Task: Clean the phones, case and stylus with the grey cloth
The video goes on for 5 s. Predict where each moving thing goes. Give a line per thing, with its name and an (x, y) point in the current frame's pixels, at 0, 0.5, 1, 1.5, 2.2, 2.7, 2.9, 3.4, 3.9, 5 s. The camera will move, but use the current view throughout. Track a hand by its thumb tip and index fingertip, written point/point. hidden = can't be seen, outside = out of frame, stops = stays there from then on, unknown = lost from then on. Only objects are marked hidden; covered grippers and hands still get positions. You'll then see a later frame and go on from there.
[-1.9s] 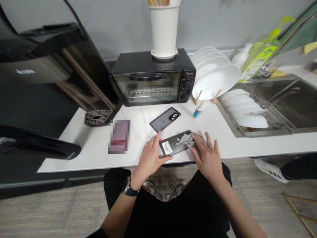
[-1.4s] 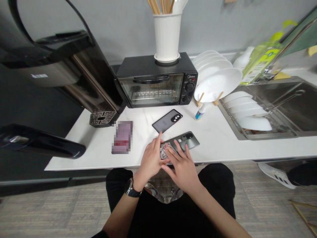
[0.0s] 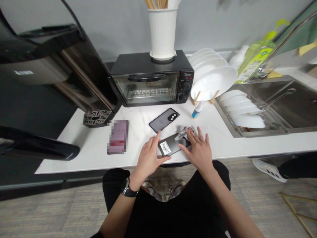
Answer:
grey cleaning cloth: (184, 134) (169, 150) (165, 140) (179, 148) (164, 149) (168, 136) (162, 149) (180, 131) (181, 132) (165, 146)
grey phone with white sticker: (174, 143) (176, 140) (176, 142) (175, 143) (177, 141) (173, 144) (176, 142) (172, 141) (173, 143) (180, 138)
left hand: (168, 156)/(160, 130) (168, 156)/(159, 130) (167, 154)/(158, 130) (168, 157)/(157, 130) (166, 156)/(157, 130) (166, 155)/(159, 131) (165, 155)/(158, 131) (166, 153)/(160, 130) (166, 154)/(159, 131) (161, 151)/(163, 150)
right hand: (179, 144)/(186, 130) (171, 169)/(174, 149) (162, 150)/(167, 135) (181, 163)/(182, 146) (164, 172)/(166, 151) (166, 150)/(168, 135) (159, 170)/(161, 148) (173, 145)/(180, 130) (178, 142)/(181, 128) (163, 150)/(164, 139)

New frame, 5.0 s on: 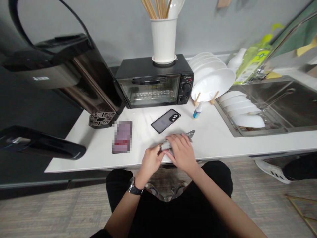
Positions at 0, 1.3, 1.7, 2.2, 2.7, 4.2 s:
grey cleaning cloth: (167, 145) (162, 139) (183, 130) (171, 141) (163, 139) (161, 138)
grey phone with white sticker: (181, 138) (179, 139) (174, 141) (175, 140) (178, 138) (178, 140)
right hand: (166, 149)/(166, 139) (155, 156)/(151, 142) (180, 131)/(179, 137) (171, 143)/(171, 136) (158, 155)/(152, 144) (151, 159)/(146, 146)

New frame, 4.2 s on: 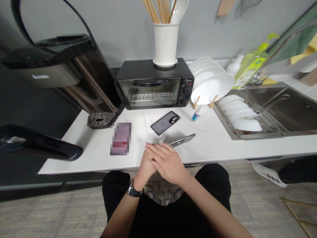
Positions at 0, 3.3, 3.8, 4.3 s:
grey cleaning cloth: (161, 140) (179, 133) (168, 140) (170, 139)
left hand: (159, 153)/(163, 153) (166, 149)/(167, 146) (162, 149)/(163, 154) (159, 151)/(163, 151)
right hand: (152, 161)/(146, 148) (183, 130)/(183, 137) (163, 143)/(162, 136) (146, 161)/(149, 148)

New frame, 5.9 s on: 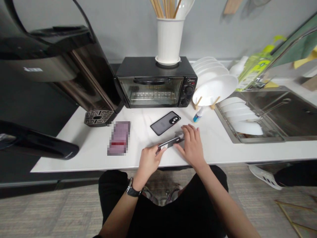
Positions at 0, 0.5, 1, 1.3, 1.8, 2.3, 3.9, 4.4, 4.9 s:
grey cleaning cloth: (180, 134) (183, 136) (158, 147) (177, 137) (182, 135) (158, 140) (181, 134) (176, 138) (163, 142)
grey phone with white sticker: (174, 141) (174, 141) (180, 138) (170, 143) (175, 142) (178, 139) (174, 142) stops
left hand: (164, 148)/(161, 154) (165, 148)/(161, 155) (161, 150)/(161, 155) (163, 149)/(161, 155) (165, 148)/(163, 153) (158, 150)/(159, 155) (165, 148)/(164, 149) (164, 149)/(164, 150) unknown
right hand: (176, 142)/(181, 129) (179, 138)/(180, 135) (156, 156)/(158, 142) (172, 138)/(174, 138) (179, 134)/(180, 139) (151, 156)/(153, 142) (179, 136)/(180, 138) (172, 143)/(175, 133) (153, 163)/(154, 145)

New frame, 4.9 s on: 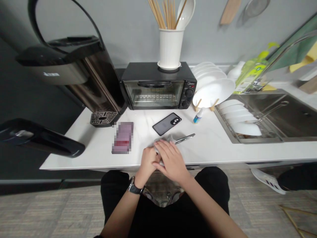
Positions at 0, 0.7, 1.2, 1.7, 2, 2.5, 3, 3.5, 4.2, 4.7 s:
grey cleaning cloth: (164, 141) (186, 135) (193, 125) (178, 139) (183, 134) (177, 133) (172, 138) (175, 134) (185, 122) (186, 130)
grey phone with white sticker: (174, 142) (177, 140) (173, 139) (175, 139) (177, 140) (177, 140) (176, 139) (175, 139) (177, 137) (178, 135)
right hand: (155, 161)/(156, 143) (192, 139)/(181, 136) (179, 139)/(172, 126) (172, 139)/(174, 135) (183, 132)/(180, 129) (171, 135)/(173, 129) (172, 135)/(168, 136) (174, 133)/(172, 133) (171, 132)/(167, 130) (180, 129)/(187, 129)

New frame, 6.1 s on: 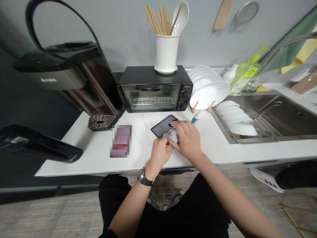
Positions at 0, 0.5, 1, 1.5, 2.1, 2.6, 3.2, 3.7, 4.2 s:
grey phone with white sticker: (169, 135) (179, 132) (170, 138) (171, 141) (168, 141) (169, 139) (169, 137) (171, 138) (185, 130)
right hand: (166, 135)/(169, 126) (167, 139)/(161, 138) (169, 131)/(176, 133) (168, 132)/(177, 130) (169, 137)/(164, 127) (168, 131)/(167, 130) (168, 132)/(174, 133) (168, 132)/(176, 127) (161, 137)/(160, 140)

